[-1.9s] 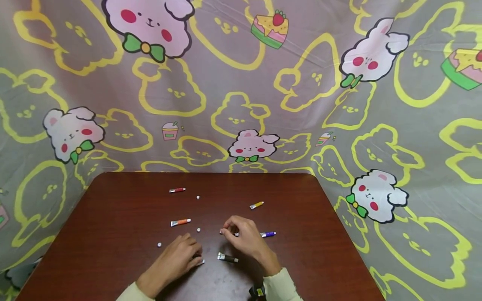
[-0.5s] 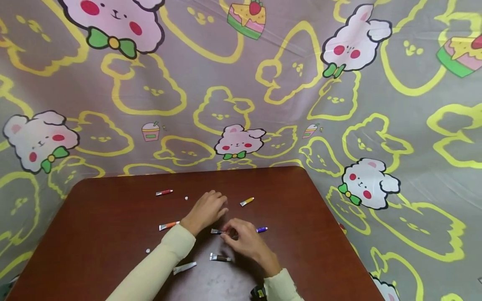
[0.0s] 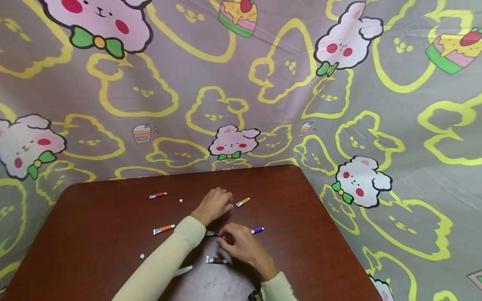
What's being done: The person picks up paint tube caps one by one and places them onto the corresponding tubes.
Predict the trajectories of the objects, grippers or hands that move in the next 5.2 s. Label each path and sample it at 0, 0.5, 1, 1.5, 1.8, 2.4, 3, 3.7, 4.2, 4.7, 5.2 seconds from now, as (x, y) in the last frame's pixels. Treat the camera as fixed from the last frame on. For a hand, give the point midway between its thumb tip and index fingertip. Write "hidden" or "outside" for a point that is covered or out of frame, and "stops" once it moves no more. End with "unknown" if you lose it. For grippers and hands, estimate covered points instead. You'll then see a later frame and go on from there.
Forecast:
yellow paint tube: (242, 201) (242, 201) (244, 201) (244, 202) (240, 202) (228, 197) (217, 196) (198, 196) (184, 200) (169, 209) (166, 217)
small white tube cap: (182, 236) (182, 236) (182, 236) (182, 236) (182, 236) (182, 236) (182, 236) (181, 235) (180, 236) (181, 228) (183, 223)
left hand: (231, 206) (238, 203) (241, 204) (238, 203) (236, 204) (223, 200) (212, 198) (193, 199) (179, 203) (166, 212) (161, 220)
right hand: (219, 240) (223, 240) (225, 242) (224, 241) (222, 241) (206, 240) (189, 239) (179, 237) (179, 238) (182, 229) (183, 225)

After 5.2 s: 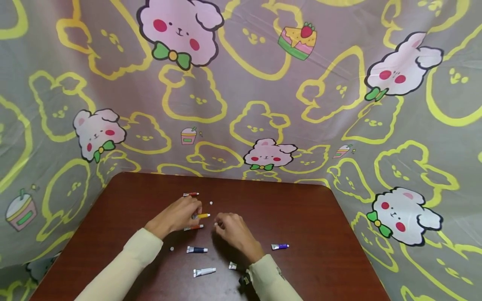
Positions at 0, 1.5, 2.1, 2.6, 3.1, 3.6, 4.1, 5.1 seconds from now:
yellow paint tube: (202, 216) (203, 228) (205, 228) (208, 228) (210, 227) stops
left hand: (197, 217) (198, 230) (201, 230) (205, 230) stops

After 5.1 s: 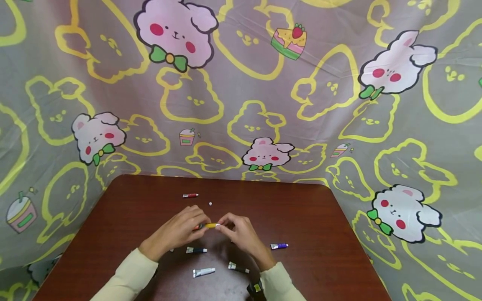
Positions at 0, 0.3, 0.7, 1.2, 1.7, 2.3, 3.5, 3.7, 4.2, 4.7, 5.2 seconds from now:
yellow paint tube: (210, 226) (211, 226) (211, 226) (198, 222) (177, 221) (166, 228) stops
small white tube cap: (218, 225) (219, 226) (213, 224) (205, 222) (184, 221) (172, 227) stops
left hand: (207, 228) (209, 229) (209, 229) (195, 225) (174, 224) (162, 231) (167, 221) (169, 220) (171, 216) stops
right hand: (216, 227) (218, 228) (217, 228) (222, 224) (225, 219) (224, 214) (217, 203) (215, 203) (211, 203) (208, 205) (208, 206)

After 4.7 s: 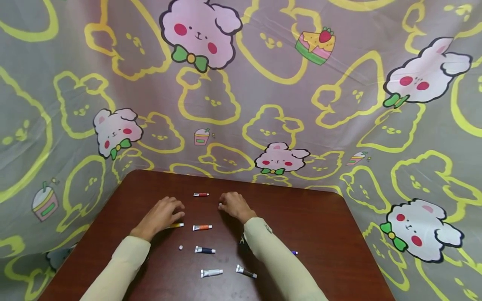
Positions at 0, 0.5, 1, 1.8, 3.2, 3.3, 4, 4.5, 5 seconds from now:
red paint tube: (201, 195) (201, 195) (201, 195) (202, 193) (206, 199) (207, 200) (214, 216) (223, 230) (230, 238)
small white tube cap: (220, 204) (220, 205) (229, 209) (248, 216) (246, 231) (246, 231) (246, 232) (244, 235) (242, 239)
left hand: (182, 213) (182, 211) (191, 204) (200, 194) (203, 199) (203, 202) (210, 218) (220, 231) (225, 240)
right hand: (219, 205) (219, 206) (229, 205) (246, 217) (242, 232) (243, 233) (244, 235) (242, 237) (240, 241)

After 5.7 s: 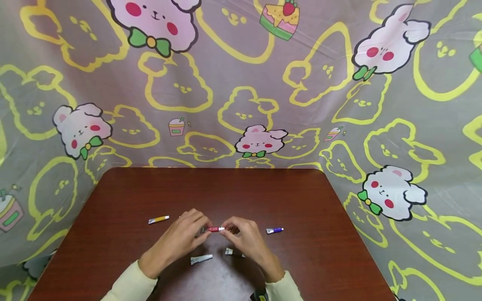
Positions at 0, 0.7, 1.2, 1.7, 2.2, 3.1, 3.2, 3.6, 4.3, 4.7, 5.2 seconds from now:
red paint tube: (213, 229) (216, 230) (216, 231) (217, 230) (217, 231) (217, 230) (218, 230) (220, 231) (219, 227) (218, 221) (216, 217)
small white tube cap: (221, 229) (225, 230) (224, 230) (224, 229) (226, 230) (226, 230) (226, 230) (228, 231) (226, 226) (224, 220) (223, 216)
left hand: (210, 232) (213, 232) (213, 232) (213, 232) (215, 232) (215, 233) (216, 232) (217, 232) (215, 228) (214, 222) (214, 217)
right hand: (221, 231) (226, 231) (223, 229) (224, 231) (226, 231) (226, 232) (226, 232) (228, 233) (226, 234) (219, 241) (213, 246)

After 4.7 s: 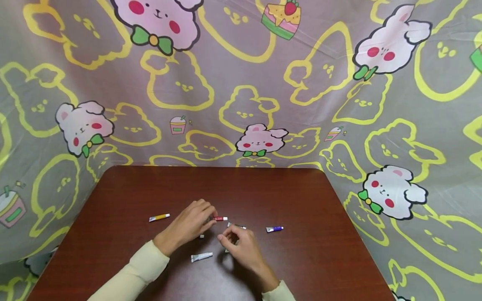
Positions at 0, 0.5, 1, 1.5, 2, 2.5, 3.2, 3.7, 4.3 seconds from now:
red paint tube: (218, 219) (217, 215) (206, 206) (195, 201) (192, 200) (187, 200) stops
small white tube cap: (225, 218) (224, 214) (213, 205) (202, 200) (198, 199) (193, 199) stops
small white tube cap: hidden hidden hidden (168, 237) (168, 237) (168, 237) (168, 237) (167, 237) (178, 235)
left hand: (215, 220) (214, 215) (204, 207) (194, 202) (189, 201) (184, 200) stops
right hand: (219, 239) (214, 244) (205, 245) (191, 245) (178, 239) (170, 236) (169, 238) (167, 238) (179, 235)

